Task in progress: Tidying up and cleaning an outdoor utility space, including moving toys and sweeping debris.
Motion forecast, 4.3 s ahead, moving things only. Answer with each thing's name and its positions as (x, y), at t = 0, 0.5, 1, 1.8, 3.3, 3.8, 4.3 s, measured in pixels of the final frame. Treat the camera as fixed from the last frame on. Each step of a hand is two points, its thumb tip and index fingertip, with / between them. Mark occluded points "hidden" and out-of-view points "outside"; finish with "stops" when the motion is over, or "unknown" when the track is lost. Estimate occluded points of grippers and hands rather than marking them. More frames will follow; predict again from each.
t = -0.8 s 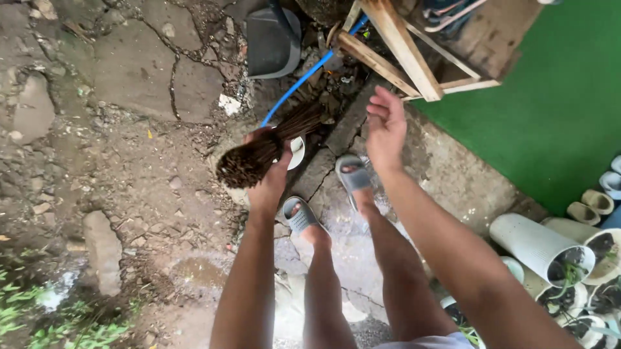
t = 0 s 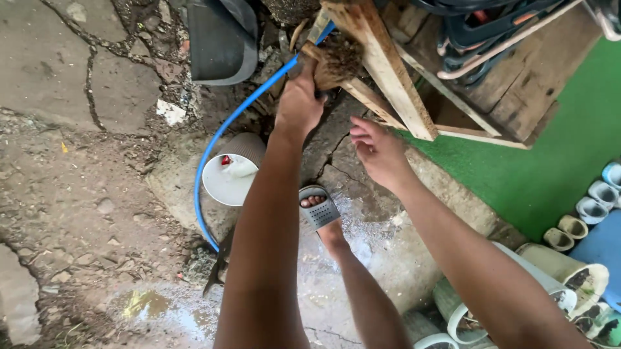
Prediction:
brown stick broom: (335, 64) (320, 61) (325, 58) (333, 84) (312, 99) stops
gray long-handled dustpan: (222, 44) (222, 44) (222, 44) (222, 44) (248, 47) (239, 41) (240, 45)
left hand: (326, 97)/(312, 56) (315, 93)/(303, 52) (330, 92)/(311, 50) (345, 103)/(322, 70) outside outside (187, 4)/outside
right hand: (359, 145)/(354, 121) (355, 148)/(352, 127) (348, 154)/(345, 135) (353, 162)/(349, 145) (325, 158)/(324, 142) (326, 170)/(324, 155) (321, 280)/(314, 264)

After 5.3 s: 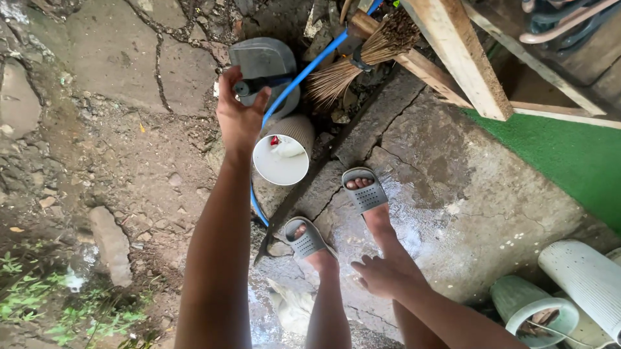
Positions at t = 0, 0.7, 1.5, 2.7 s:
left hand: (267, 88)/(242, 70) (268, 98)/(243, 78) (294, 236)/(349, 211) unknown
right hand: (362, 280)/(354, 265) (352, 247)/(349, 233) (299, 299)/(290, 267) unknown

